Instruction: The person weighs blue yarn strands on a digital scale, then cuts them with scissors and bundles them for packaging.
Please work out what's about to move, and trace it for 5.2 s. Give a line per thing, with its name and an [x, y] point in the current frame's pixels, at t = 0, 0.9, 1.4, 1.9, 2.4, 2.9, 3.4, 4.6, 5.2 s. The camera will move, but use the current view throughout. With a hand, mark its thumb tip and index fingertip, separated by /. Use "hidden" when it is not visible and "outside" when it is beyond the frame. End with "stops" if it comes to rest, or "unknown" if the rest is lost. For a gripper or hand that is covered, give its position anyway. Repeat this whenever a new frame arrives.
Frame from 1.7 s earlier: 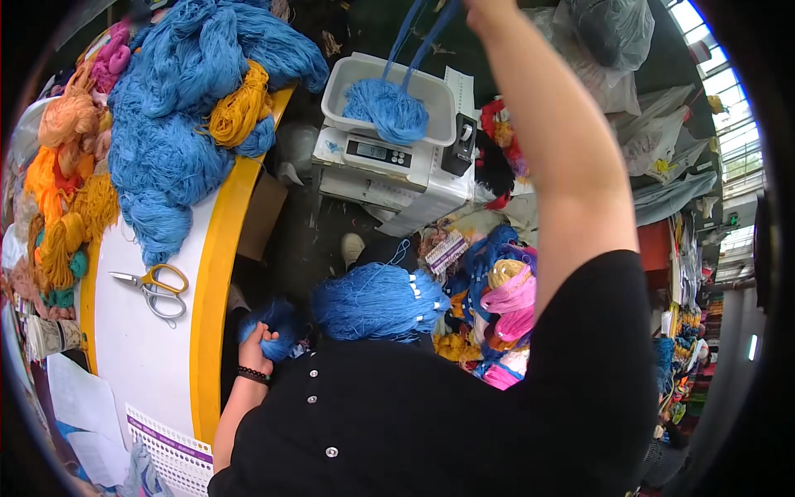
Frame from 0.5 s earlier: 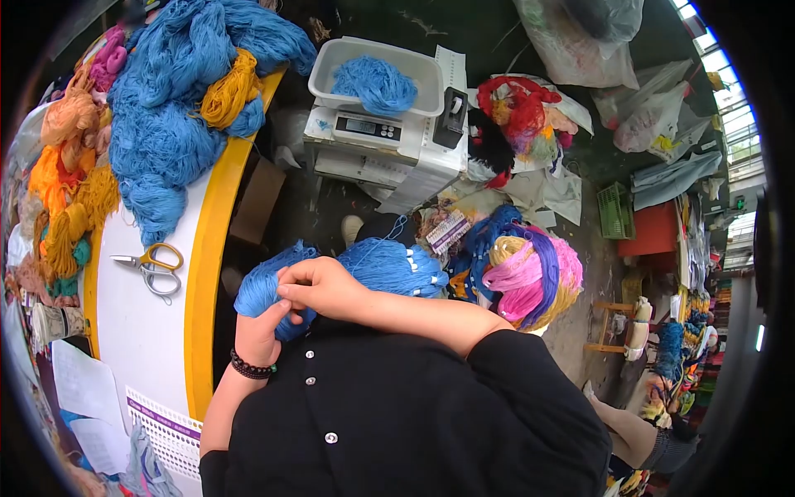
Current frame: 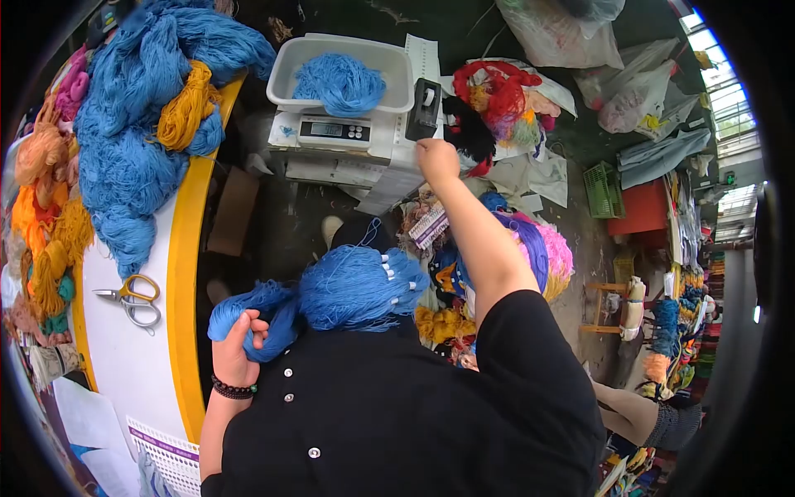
blue yarn bundle: [339, 82] [339, 82] [339, 82] [339, 82] [331, 80] [366, 3] [257, 320] [244, 341] [255, 354]
thick blue yarn hank: [255, 316] [263, 292] [257, 303] [256, 304] [249, 308] [190, 372] [169, 402] [181, 404] [186, 410]
small white number label: hidden hidden hidden hidden [333, 75] [250, 147] [127, 354] [234, 382] [264, 437]
left hand: [243, 314]/[254, 313] [252, 299]/[260, 298] [247, 303]/[257, 303] [244, 305]/[253, 304] [238, 308]/[248, 306] [123, 396]/[128, 365] [165, 402]/[162, 341] [227, 401]/[229, 399] [232, 408]/[235, 406]
right hand: [415, 147]/[416, 145] [425, 149]/[426, 147] [428, 147]/[429, 147] [428, 146]/[428, 147] [344, 123]/[339, 76] unknown

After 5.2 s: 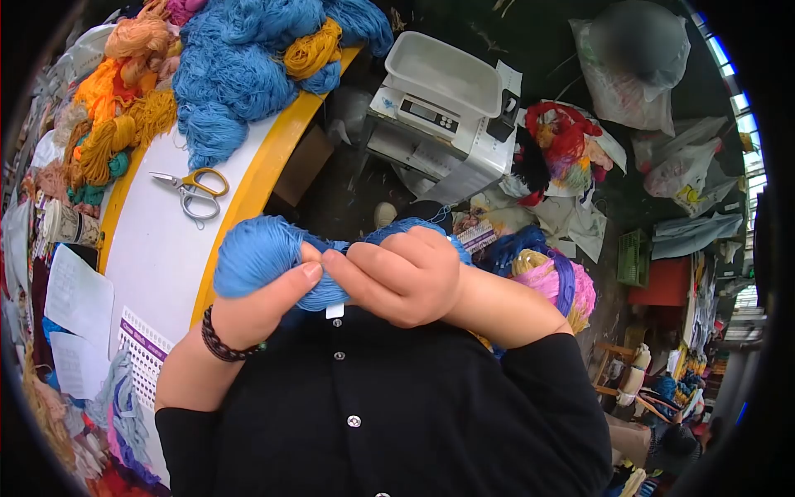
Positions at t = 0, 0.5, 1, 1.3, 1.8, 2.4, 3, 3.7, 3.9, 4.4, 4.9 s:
blue yarn bundle: [323, 258] [327, 262] [337, 256] [335, 252] [339, 242] [336, 232] [340, 230] [321, 226] [324, 227] stops
thick blue yarn hank: [258, 255] [264, 279] [285, 251] [283, 250] [299, 234] [310, 214] [312, 213] [283, 209] [274, 222] [269, 242] [256, 243]
small white number label: [334, 308] [336, 261] [339, 242] [349, 239] [345, 233] [345, 223] [347, 220] [336, 202] [331, 214] [330, 225] [314, 218]
left hand: [316, 265]/[319, 266] [319, 260]/[326, 252] [335, 252]/[337, 249] [345, 252]/[341, 247] [338, 235]/[331, 240] [334, 222]/[330, 217] [338, 219]/[330, 215] [321, 210]/[319, 207] [316, 220]/[314, 214] [327, 238]/[323, 224] [309, 229]/[305, 227]
right hand: [358, 280]/[337, 260] [344, 265]/[341, 251] [352, 245]/[349, 237] [358, 242]/[351, 231] [467, 145]/[463, 146] [509, 122]/[512, 128] [504, 132]/[508, 134] [365, 211]/[356, 195] [342, 223]/[338, 166] [339, 227]/[369, 139] [349, 211]/[341, 173]

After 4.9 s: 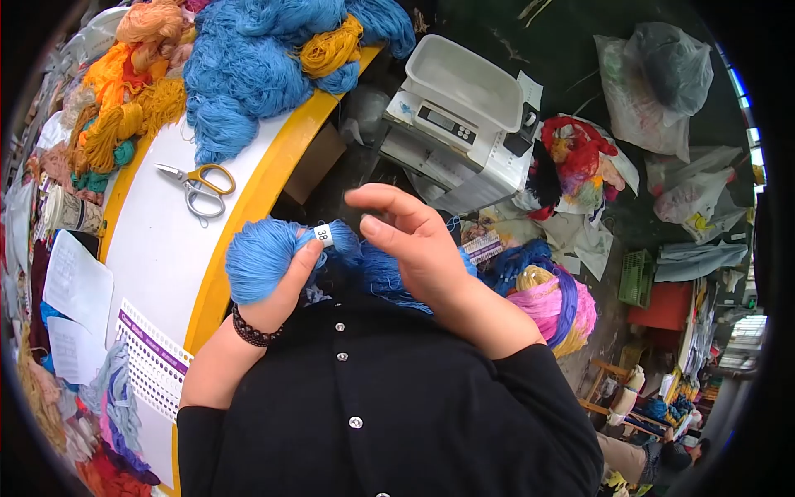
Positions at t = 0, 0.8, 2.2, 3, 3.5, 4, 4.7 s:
blue yarn bundle: [330, 241] [324, 248] [331, 257] [339, 273] [341, 270] [348, 275] [334, 274]
thick blue yarn hank: [261, 257] [268, 262] [282, 256] [277, 298] [293, 269] [277, 289] [274, 277]
small white number label: [323, 235] [331, 242] [344, 290] [353, 269] [351, 272] [349, 275] [344, 275]
left hand: [317, 246]/[313, 242] [323, 254]/[316, 246] [326, 264]/[339, 259] [334, 275]/[341, 268] [341, 281]/[343, 291] [336, 287]/[333, 272] [333, 281]/[325, 276]
right hand: [361, 234]/[354, 191] [343, 244]/[337, 222] [348, 285]/[328, 255] [355, 278]/[352, 258] [356, 282]/[357, 273] [349, 279]/[343, 266] [350, 283]/[345, 273]

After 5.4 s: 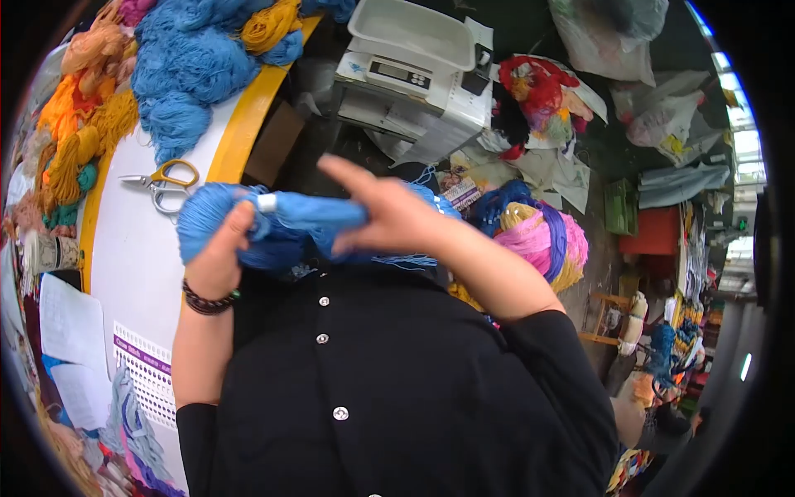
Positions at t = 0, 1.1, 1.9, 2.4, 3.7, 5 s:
blue yarn bundle: [298, 211] [397, 237] hidden hidden hidden hidden
thick blue yarn hank: [217, 224] [271, 247] [245, 169] [240, 156] [251, 200] [213, 174]
left hand: [251, 208]/[251, 202] [244, 223]/[280, 191] [255, 169]/[269, 150] [243, 149]/[256, 137] [255, 201]/[262, 185] [86, 206]/[86, 226]
right hand: [349, 223]/[336, 155] [405, 224]/[400, 204] [268, 187]/[268, 177] [264, 155]/[258, 149] [271, 207]/[265, 200] [589, 67]/[585, 80]

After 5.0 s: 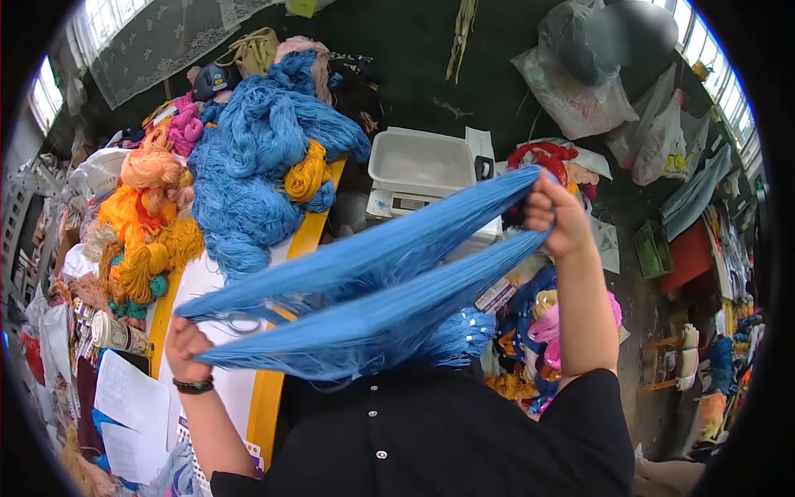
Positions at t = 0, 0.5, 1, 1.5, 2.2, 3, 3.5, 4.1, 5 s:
thick blue yarn hank: [292, 317] [322, 297] [330, 304] [225, 326] [221, 333] [448, 295] [340, 326] [261, 343] [336, 341]
blue yarn bundle: [472, 239] [524, 238] [543, 253] [623, 265] [638, 278] [584, 222] [612, 227] [635, 233] [500, 148]
left hand: [176, 316]/[179, 331] [157, 307]/[159, 309] [152, 303]/[152, 303] [123, 293]/[122, 305] [101, 267]/[103, 270] [471, 299]/[478, 287] unknown
right hand: [543, 174]/[542, 188] [620, 181]/[618, 190] [651, 206]/[649, 211] [679, 216]/[674, 227] [695, 217]/[691, 222] [676, 111]/[673, 124] unknown

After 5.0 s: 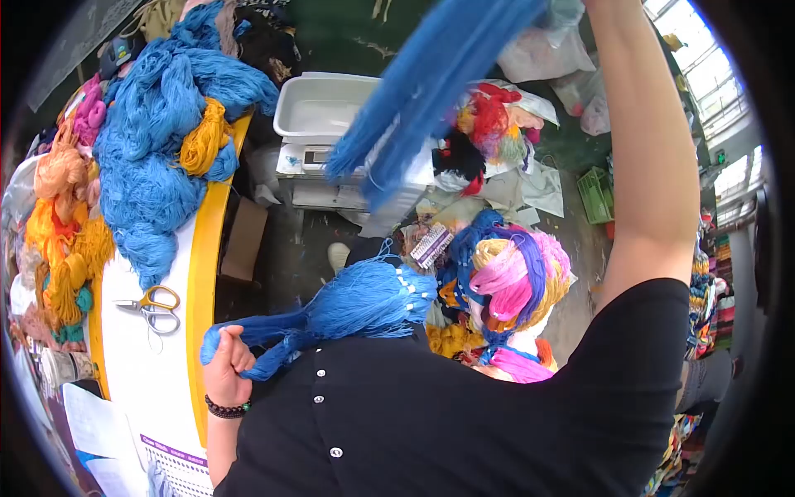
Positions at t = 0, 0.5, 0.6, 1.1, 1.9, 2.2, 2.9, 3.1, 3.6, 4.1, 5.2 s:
thick blue yarn hank: [248, 343] [236, 332] [233, 330] [240, 313] [245, 335] [242, 330] [226, 326] [221, 330] [198, 346] [203, 353] [207, 349]
blue yarn bundle: [429, 87] [341, 79] [329, 79] [325, 113] [325, 113] [325, 113] [308, 109] [300, 61] [239, 306] [248, 312] [263, 310]

